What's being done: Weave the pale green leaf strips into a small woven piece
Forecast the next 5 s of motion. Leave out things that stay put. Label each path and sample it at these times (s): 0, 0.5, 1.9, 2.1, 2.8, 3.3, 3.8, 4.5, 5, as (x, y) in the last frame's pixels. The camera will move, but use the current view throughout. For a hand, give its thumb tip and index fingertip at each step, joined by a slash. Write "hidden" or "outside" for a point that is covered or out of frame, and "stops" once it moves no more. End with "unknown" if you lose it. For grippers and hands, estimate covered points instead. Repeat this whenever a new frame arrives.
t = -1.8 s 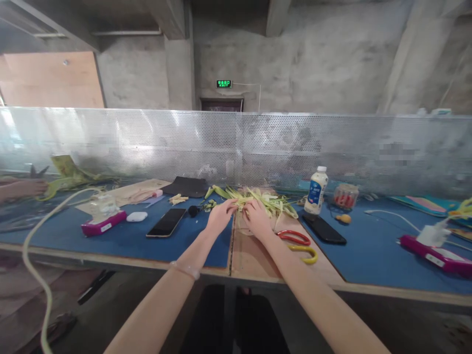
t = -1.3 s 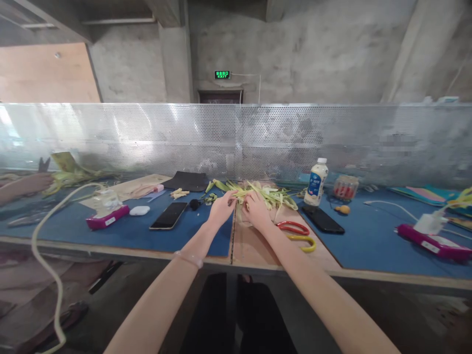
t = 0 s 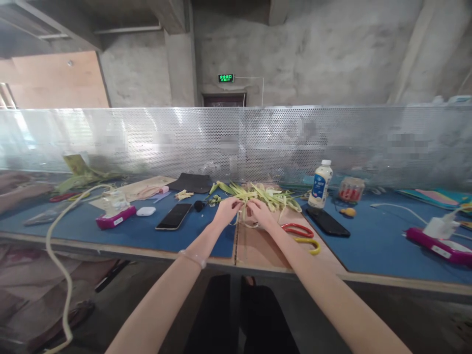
pale green leaf strip weaving: (244, 206) (240, 204) (236, 207) stops
left hand: (241, 204)/(243, 206) (239, 199)/(236, 205) (238, 204)/(232, 204) (237, 204)/(231, 205) (236, 204)/(231, 205) (236, 204)/(231, 204) (237, 202)/(237, 203) (236, 203)/(235, 200) (236, 203)/(233, 201)
right hand: (248, 202)/(249, 210) (239, 201)/(243, 208) (235, 206)/(236, 210) (237, 207)/(236, 210) (233, 210)/(234, 204) (237, 202)/(236, 208) stops

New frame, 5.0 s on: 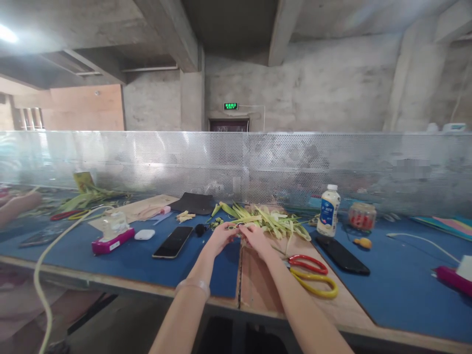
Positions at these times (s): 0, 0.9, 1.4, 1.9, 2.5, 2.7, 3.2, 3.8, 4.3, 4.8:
right hand: (241, 226)/(241, 236) (242, 229)/(240, 230) (243, 227)/(240, 228) (244, 227)/(247, 218) (243, 225)/(249, 215) (243, 225)/(247, 217) (256, 216)/(256, 216) (248, 219)/(245, 222) (241, 229)/(238, 227) (254, 218)/(252, 215)

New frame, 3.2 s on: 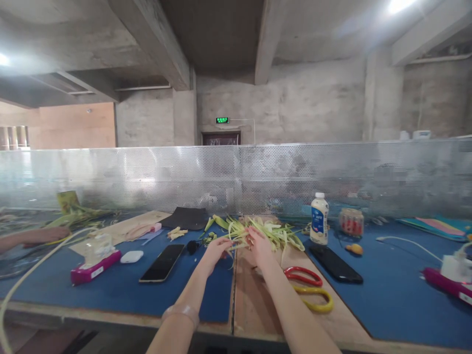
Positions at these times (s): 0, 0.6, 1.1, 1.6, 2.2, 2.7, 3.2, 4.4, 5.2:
left hand: (233, 242)/(233, 244) (235, 243)/(233, 245) (233, 249)/(231, 245) (233, 245)/(230, 245) (234, 246)/(231, 246) (231, 251)/(230, 245) (231, 254)/(233, 247) (230, 237)/(234, 243) (218, 234)/(219, 235)
right hand: (248, 229)/(249, 228) (239, 232)/(237, 236) (233, 243)/(231, 242) (245, 231)/(244, 228) (231, 242)/(231, 240) (232, 244)/(230, 242) (232, 244)/(233, 239) (240, 235)/(233, 234) (247, 231)/(244, 225)

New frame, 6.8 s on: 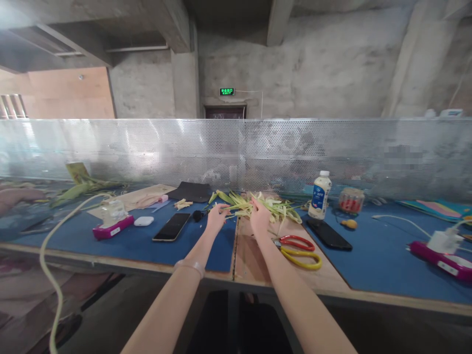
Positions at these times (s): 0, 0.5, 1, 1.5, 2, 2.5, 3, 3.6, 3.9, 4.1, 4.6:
pale green leaf strip weaving: (238, 209) (236, 210) (235, 210) (231, 210) (231, 211) (232, 211) (233, 211) (232, 210) (232, 210) (230, 210) (227, 209)
left hand: (229, 210)/(229, 207) (216, 203)/(219, 203) (214, 202)/(217, 201) (215, 202)/(217, 202) (221, 203)/(214, 203) (216, 201)/(227, 208) (231, 205)/(233, 204) (234, 211)/(233, 203) (231, 206)/(231, 202) (229, 205)/(230, 205) (223, 204)/(225, 205)
right hand: (255, 205)/(251, 197) (255, 209)/(249, 198) (255, 210)/(248, 200) (234, 218)/(234, 210) (243, 212)/(237, 206) (245, 210)/(243, 203) (239, 212)/(234, 204) (240, 213)/(235, 203) (238, 213)/(234, 204) (236, 213)/(232, 202) (233, 215)/(230, 204)

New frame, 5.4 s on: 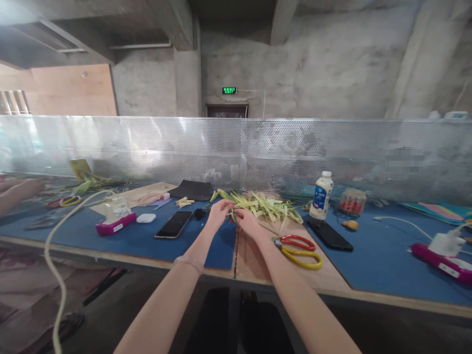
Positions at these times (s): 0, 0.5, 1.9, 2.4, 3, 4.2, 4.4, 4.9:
left hand: (233, 204)/(235, 204) (235, 207)/(235, 200) (239, 212)/(240, 211) (234, 210)/(236, 212) (238, 215)/(238, 209) (237, 207)/(239, 211) stops
right hand: (236, 217)/(228, 212) (244, 208)/(240, 206) (244, 208)/(239, 207) (246, 210)/(240, 206) (242, 211)/(235, 210) (240, 208)/(236, 208) (241, 208)/(236, 208) (243, 210)/(239, 202)

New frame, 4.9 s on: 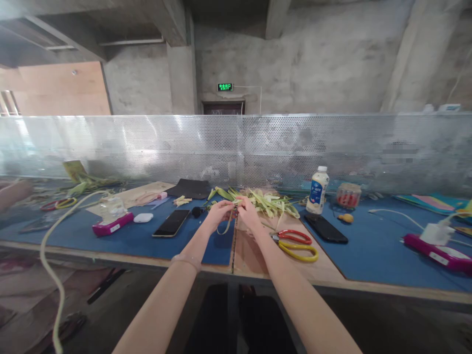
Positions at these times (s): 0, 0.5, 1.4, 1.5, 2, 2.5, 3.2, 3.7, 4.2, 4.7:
left hand: (236, 206)/(234, 206) (236, 205)/(235, 206) (234, 205)/(234, 208) (233, 204)/(234, 207) (231, 205)/(231, 206) (234, 213)/(236, 208) (236, 216)/(237, 204) (237, 215)/(238, 206) (231, 207)/(232, 208) (229, 211)/(229, 212)

